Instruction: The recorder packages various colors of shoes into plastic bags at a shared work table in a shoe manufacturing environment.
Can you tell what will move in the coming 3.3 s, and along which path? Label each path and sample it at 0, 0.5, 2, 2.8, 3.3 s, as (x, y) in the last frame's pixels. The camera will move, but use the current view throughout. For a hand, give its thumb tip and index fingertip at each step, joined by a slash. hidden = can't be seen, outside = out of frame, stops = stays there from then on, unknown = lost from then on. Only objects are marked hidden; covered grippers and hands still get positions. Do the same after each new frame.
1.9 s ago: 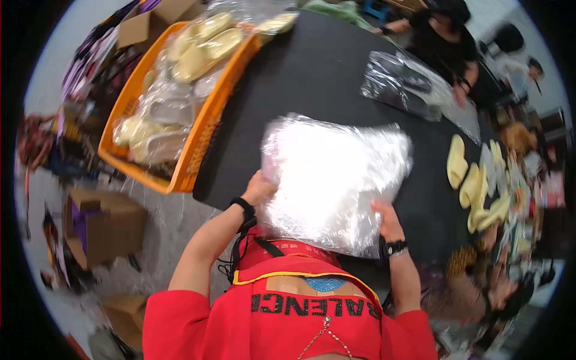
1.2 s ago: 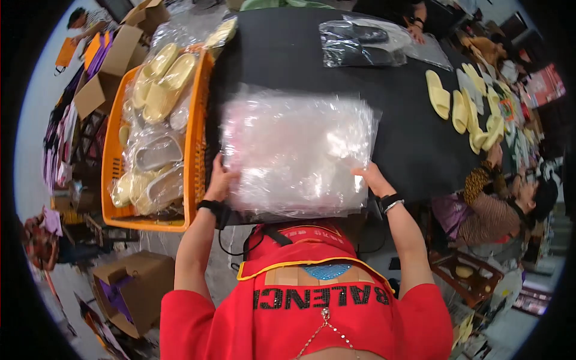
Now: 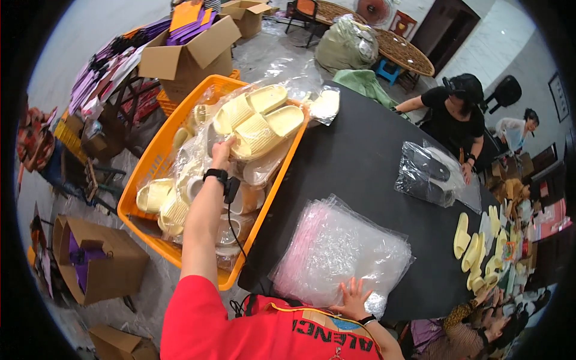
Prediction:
pair of yellow slippers: (258, 121) (285, 111) (366, 247) (352, 262) (350, 261)
clear plastic bag: (263, 114) (291, 102) (371, 241) (356, 270) (354, 269)
left hand: (235, 138)/(232, 140) (247, 143)/(249, 130) (373, 228)/(372, 223) (328, 299)/(320, 285) (313, 259)/(301, 230)
right hand: (330, 308)/(343, 285) (328, 307)/(340, 283) (379, 284)/(381, 277) (384, 289)/(386, 283) (382, 297)/(384, 292)

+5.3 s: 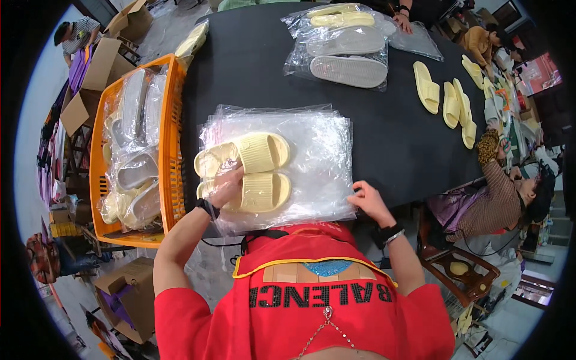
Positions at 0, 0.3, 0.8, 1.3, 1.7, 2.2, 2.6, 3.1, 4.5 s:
pair of yellow slippers: (245, 172) (253, 165) (229, 172) (172, 139) (313, 151) (212, 134) (260, 179) (259, 153) (430, 115)
left hand: (247, 176)/(256, 166) (252, 170)/(264, 161) (223, 178)/(226, 169) (160, 144)/(163, 137) (309, 171)/(311, 160) (213, 132)/(211, 128) (256, 186)/(258, 179) (259, 167)/(267, 150) (236, 180)/(209, 176)
right hand: (356, 190)/(359, 185) (340, 129)/(344, 125) (353, 120)/(352, 123) (324, 190)/(318, 170) (318, 194)/(315, 181) (311, 206)/(305, 184) (306, 214)/(305, 180) (324, 186)/(330, 156) (335, 175)/(349, 156)

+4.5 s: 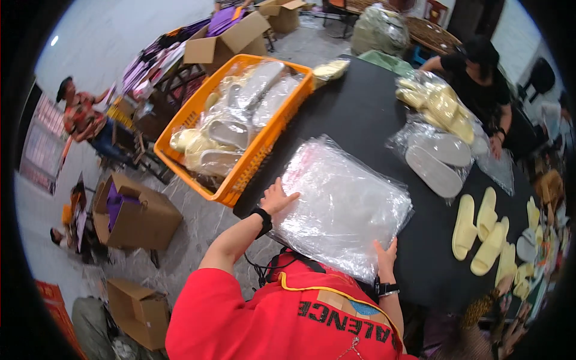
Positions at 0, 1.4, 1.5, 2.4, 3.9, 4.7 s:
stack of clear plastic bags: (342, 205) (354, 215) stops
pair of light grey slippers: (225, 148) (229, 153) (234, 145) (376, 210) (376, 217) (368, 213)
clear plastic bag: (225, 148) (227, 154) (231, 144) (368, 207) (366, 214) (360, 214)
left hand: (298, 197)/(278, 179) (213, 147)/(207, 148) (216, 138)/(216, 140) (328, 176)/(329, 177) (334, 212)/(346, 208) (358, 213)/(368, 211)
right hand: (375, 243)/(394, 235) (393, 259)/(409, 243) (370, 261)/(385, 242) (418, 248)/(407, 237) (399, 254)/(412, 244) (382, 265)/(393, 258)

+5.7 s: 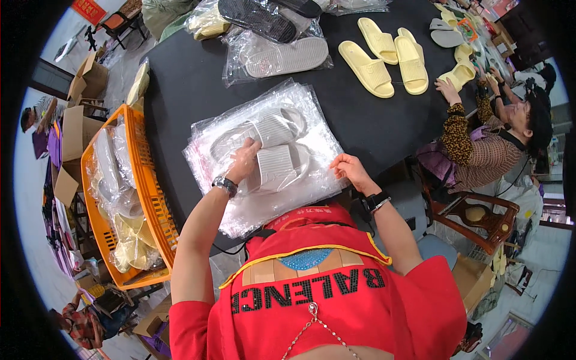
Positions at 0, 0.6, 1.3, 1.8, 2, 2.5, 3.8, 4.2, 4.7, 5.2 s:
pair of light grey slippers: (261, 151) (263, 153) (213, 182) (196, 139) (287, 139) (251, 118) (403, 40) stops
pair of light grey slippers: (113, 162) (113, 162) (113, 162) (113, 162) (113, 162) (113, 162) (113, 162) (113, 162) (118, 164) (71, 155)
clear plastic bag: (113, 162) (113, 162) (113, 162) (113, 162) (113, 162) (113, 162) (113, 162) (113, 162) (119, 166) (71, 163)
left hand: (252, 157)/(259, 148) (254, 162)/(259, 154) (208, 190)/(207, 181) (187, 159)/(184, 141) (285, 146)/(284, 135) (247, 118)/(249, 113) (258, 192)/(246, 173) (132, 194)/(126, 191) (118, 188)/(121, 189) (52, 203)/(45, 175)
right hand: (332, 163)/(331, 164) (337, 180)/(335, 175) (304, 191)/(307, 154) (300, 181)/(299, 152) (301, 190)/(300, 166) (300, 191)/(295, 171) (316, 177)/(306, 165) (284, 191)/(264, 161) (275, 203)/(267, 180) (257, 204)/(252, 179)

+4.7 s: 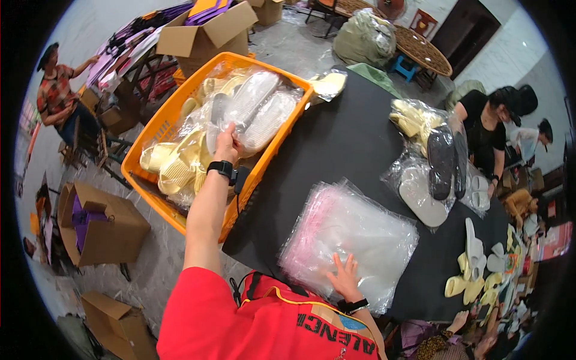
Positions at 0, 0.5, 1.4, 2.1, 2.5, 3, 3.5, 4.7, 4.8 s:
pair of light grey slippers: (259, 110) (346, 103) (364, 244) (368, 253) (366, 252) (350, 241) (336, 240) (336, 243) (340, 245)
clear plastic bag: (257, 112) (336, 105) (354, 243) (357, 250) (349, 248) (358, 248) (349, 239) (355, 249) (354, 248)
left hand: (234, 122)/(234, 124) (310, 103)/(319, 61) (296, 242)/(302, 235) (307, 250)/(324, 246) (356, 257)/(367, 246) (329, 248)/(338, 238) (315, 246)/(330, 232) (314, 248)/(320, 238) (315, 247)/(324, 239)
right hand: (327, 275)/(336, 256) (317, 265)/(331, 246) (387, 268)/(386, 265) (381, 285)/(380, 283) (382, 283)/(380, 281) (374, 289)/(373, 288) (378, 233)/(376, 234) (357, 256)/(371, 243) (357, 257)/(371, 243)

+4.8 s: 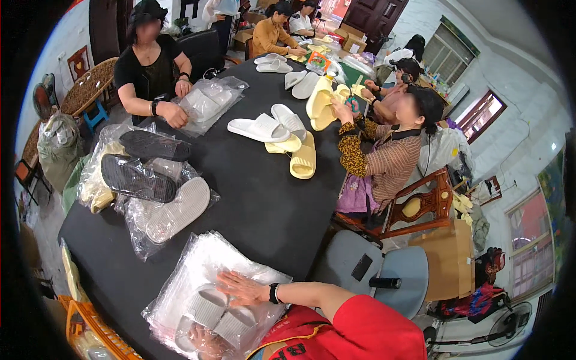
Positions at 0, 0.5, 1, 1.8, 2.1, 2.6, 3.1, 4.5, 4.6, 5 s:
pair of light grey slippers: (216, 321) outside (181, 338) (231, 324) (181, 347) (255, 314) (304, 136) (146, 277) stops
left hand: (220, 341)/(211, 331) outside (182, 339)/(171, 330) (228, 314)/(225, 308) (181, 342)/(175, 336) (226, 307)/(224, 298) (238, 324)/(222, 311) outside outside outside
right hand: (232, 304)/(217, 287) (236, 301)/(220, 281) (268, 313)/(251, 303) (266, 318)/(250, 300) (266, 319)/(245, 303) (255, 292)/(246, 282) (296, 146)/(305, 134) (275, 276)/(266, 262) (274, 268)/(266, 253) (371, 171)/(346, 163)

